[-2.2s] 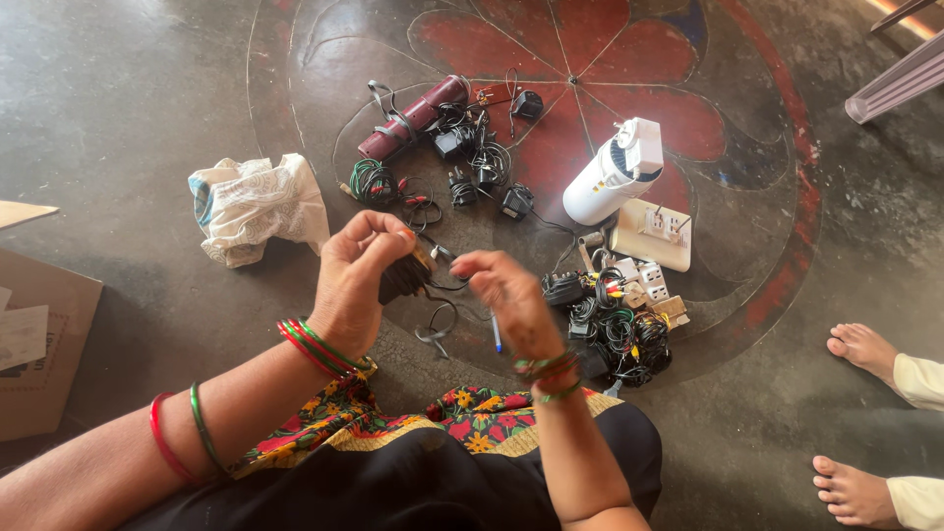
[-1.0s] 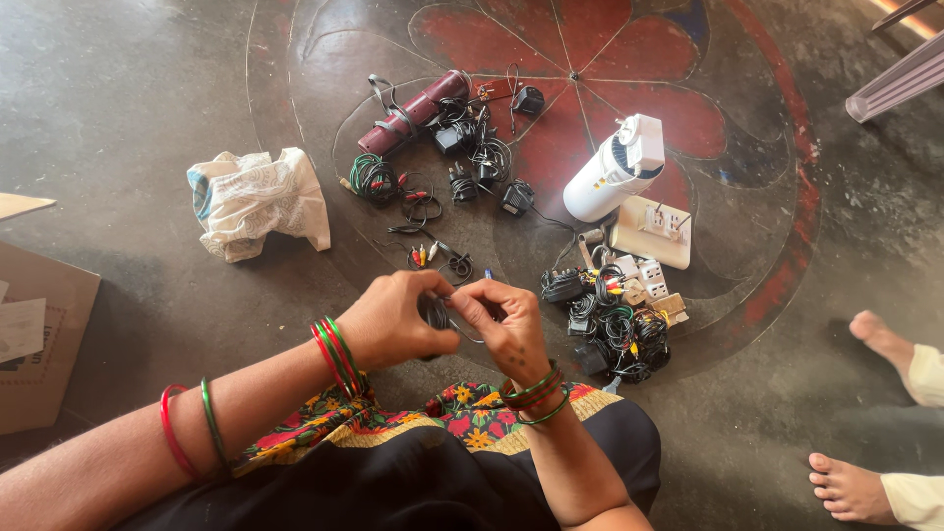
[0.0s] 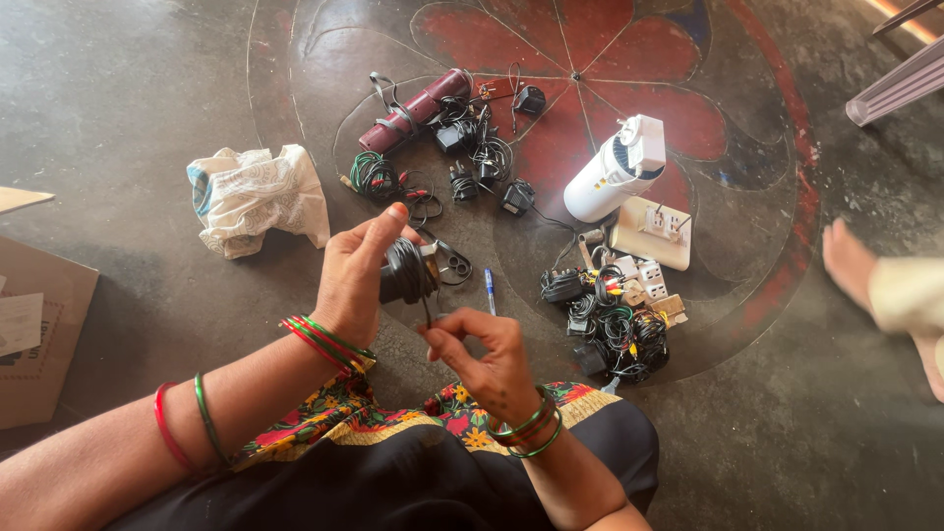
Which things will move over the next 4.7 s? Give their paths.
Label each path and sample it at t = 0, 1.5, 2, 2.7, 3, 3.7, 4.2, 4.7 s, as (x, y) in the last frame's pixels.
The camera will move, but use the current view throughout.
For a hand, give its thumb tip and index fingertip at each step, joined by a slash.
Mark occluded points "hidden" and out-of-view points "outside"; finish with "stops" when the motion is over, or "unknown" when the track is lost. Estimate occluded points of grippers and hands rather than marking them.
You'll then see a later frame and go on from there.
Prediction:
black power adapter with gold label and cord: (407, 273) (422, 332) (419, 301) (413, 282) (412, 282) (403, 280) (398, 278) (415, 312)
left hand: (395, 212)/(419, 246) (439, 255)/(440, 309) (421, 235)/(423, 276) (435, 247)/(419, 253) (438, 260)/(420, 250) (398, 244)/(407, 238) (398, 236)/(397, 233) (427, 278)/(439, 252)
right hand: (430, 335)/(425, 334) (466, 299)/(458, 300) (440, 331)/(438, 309) (435, 345)/(444, 290) (439, 351)/(444, 293) (432, 350)/(445, 295) (437, 345)/(436, 308) (477, 278)/(479, 272)

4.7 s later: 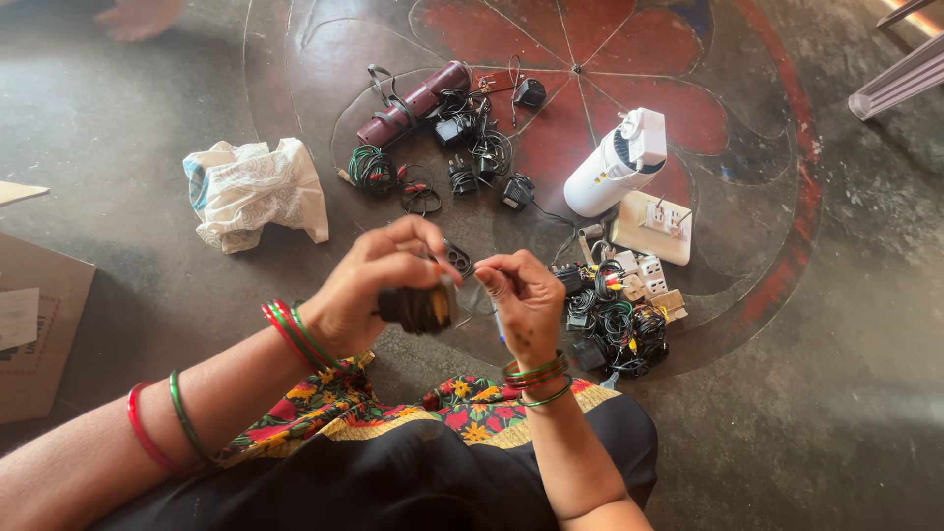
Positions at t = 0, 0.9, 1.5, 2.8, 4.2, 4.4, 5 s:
black power adapter with gold label and cord: (416, 305) (418, 299) (406, 274) (419, 316) (407, 291) (415, 312) (420, 340)
left hand: (429, 271)/(440, 245) (421, 224)/(430, 275) (410, 216)/(413, 238) (445, 253)/(415, 285) (409, 239)/(429, 249) (433, 266)/(443, 273) (451, 302)/(455, 294)
right hand: (478, 272)/(480, 266) (450, 316)/(447, 288) (433, 325)/(425, 307) (460, 306)/(446, 298) (438, 331)/(446, 326) (457, 304)/(463, 293) (473, 288)/(487, 283)

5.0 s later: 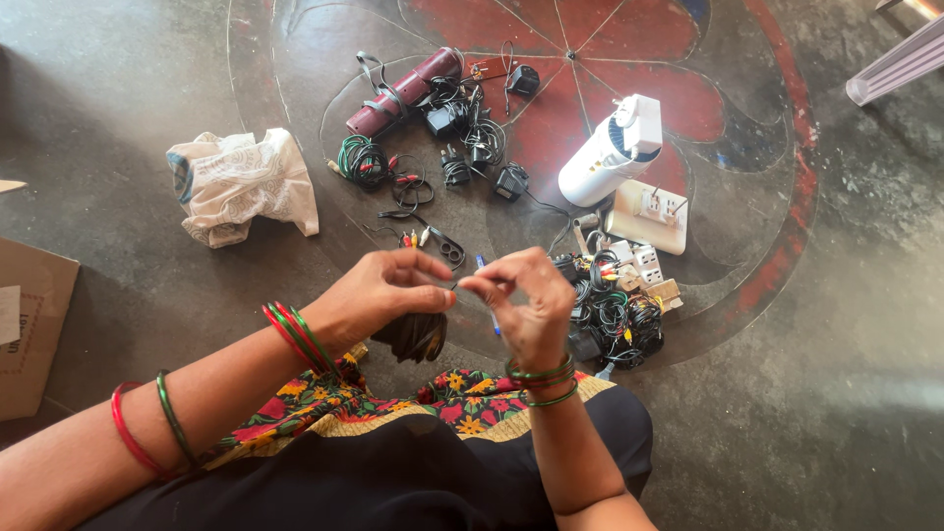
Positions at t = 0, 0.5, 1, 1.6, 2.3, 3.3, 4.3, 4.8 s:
black power adapter with gold label and cord: (413, 333) (412, 326) (410, 307) (415, 307) (418, 325) (408, 342) (415, 341) (415, 344)
left hand: (444, 295)/(448, 286) (434, 256)/(436, 306) (412, 231)/(425, 283) (407, 223)/(436, 283) (419, 234)/(452, 316) (414, 239)/(435, 329) (414, 239)/(450, 335) (412, 239)/(454, 338)
right hand: (466, 280)/(480, 275) (448, 303)/(459, 288) (462, 302)/(442, 290) (454, 314)/(449, 305) (459, 323)/(464, 313) (444, 346)/(440, 339) (478, 355)/(467, 349) (484, 369)/(481, 365)

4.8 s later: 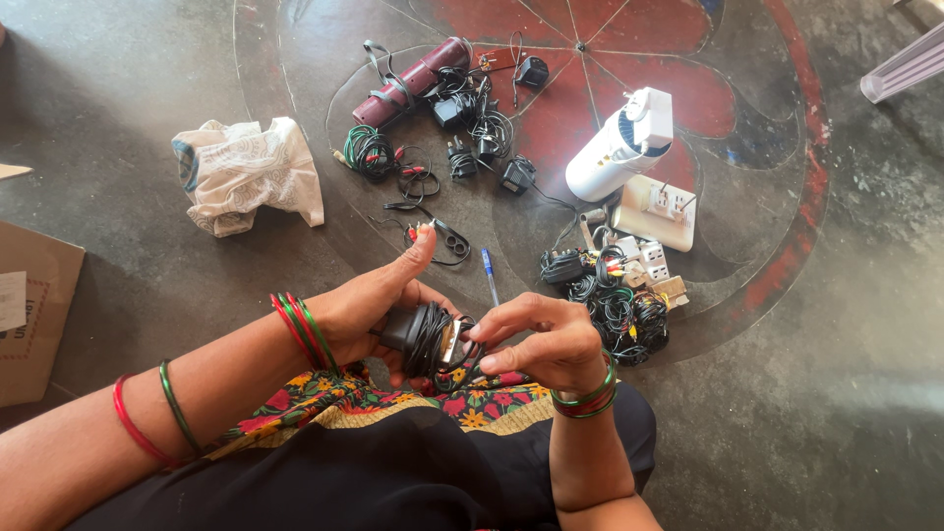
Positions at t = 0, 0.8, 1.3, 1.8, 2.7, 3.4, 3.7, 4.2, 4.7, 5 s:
black power adapter with gold label and cord: (420, 338) (422, 333) (419, 327) (423, 319) (420, 293) (402, 252) (403, 251) (409, 269) (425, 259) (575, 208)
left hand: (419, 230)/(458, 332) (417, 228)/(461, 327) (415, 226)/(463, 323) (419, 233)/(449, 308) (434, 230)/(413, 258) (433, 223)/(414, 232) (431, 225)/(419, 230) (408, 231)/(402, 237) (400, 214)/(397, 223) (402, 198)/(402, 195)
right hand: (490, 364)/(487, 360) (465, 350)/(479, 340) (476, 333)/(490, 332) (469, 314)/(458, 305) (450, 314)/(460, 303) (468, 344)/(489, 341) (465, 321)/(479, 256) (416, 327)/(448, 272) (402, 290)/(420, 226) (554, 225)/(582, 198)

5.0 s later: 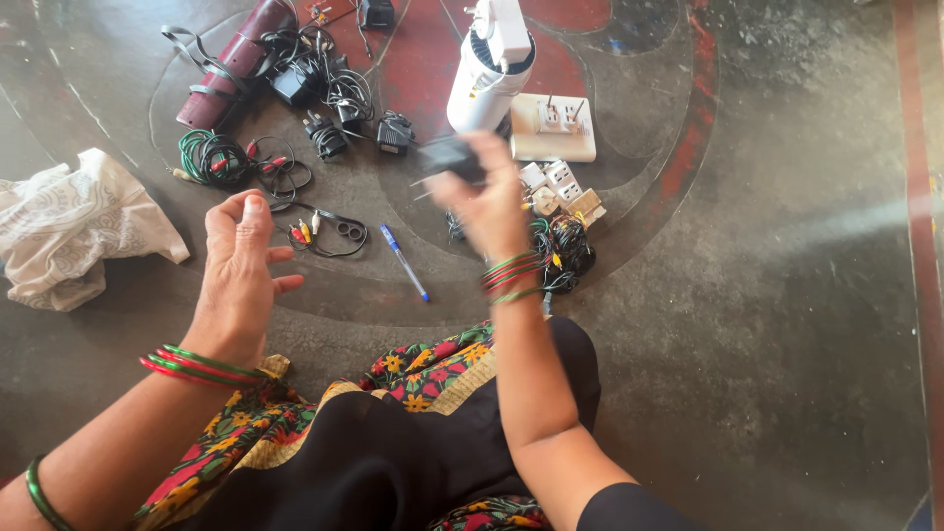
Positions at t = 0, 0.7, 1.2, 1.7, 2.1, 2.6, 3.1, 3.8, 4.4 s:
black power adapter with gold label and cord: (451, 159) (531, 175) (578, 183) stops
black three-pin charger with thin cord: (394, 133) (394, 133) (394, 133) (394, 133) (413, 119) (421, 157) (401, 159) (228, 142) (290, 164)
left hand: (252, 204)/(262, 199) (225, 187)/(210, 172) (194, 186)/(179, 147) (378, 167)/(374, 147) (421, 143)/(398, 108) (427, 177)/(420, 140) (420, 170)/(398, 129) (215, 145)/(205, 110) (285, 158)/(279, 120)
right hand: (437, 183)/(457, 146) (538, 173)/(558, 166) (460, 150)/(456, 144) (456, 168)/(450, 163) (465, 160)/(458, 157) (467, 159)/(460, 155) (422, 194)/(423, 187) (551, 150)/(536, 150) (456, 161)/(465, 142)

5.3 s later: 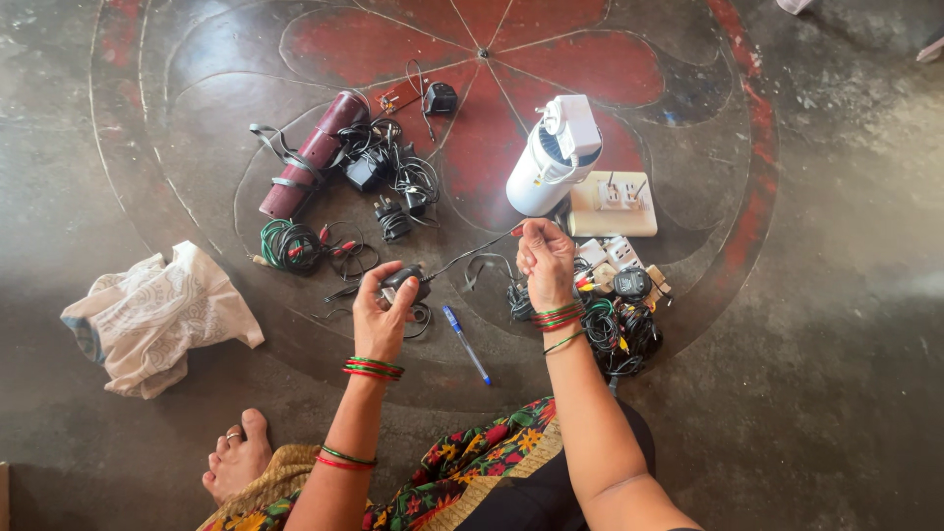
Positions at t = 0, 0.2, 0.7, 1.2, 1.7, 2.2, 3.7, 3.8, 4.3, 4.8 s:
black three-pin charger with thin cord: (403, 285) (376, 279) (247, 286) (151, 309) (390, 288) (381, 295) (392, 310) (392, 308) (407, 318) (428, 326)
left hand: (412, 283)/(400, 267) (384, 278)/(366, 264) (203, 290)/(228, 273) (96, 329)/(123, 300) (366, 292)/(378, 266) (347, 292)/(386, 274) (364, 302)/(390, 303) (361, 303)/(394, 302) (381, 299)/(414, 306) (425, 307)/(419, 313)
right hand: (531, 224)/(519, 232) (515, 239)/(516, 239) (541, 260)/(545, 247) (523, 249)/(542, 212) (423, 317)/(410, 282) (445, 306)/(447, 304) (435, 317)/(429, 316) (436, 317)/(430, 316) (448, 310)/(451, 308) (446, 305)/(454, 307)

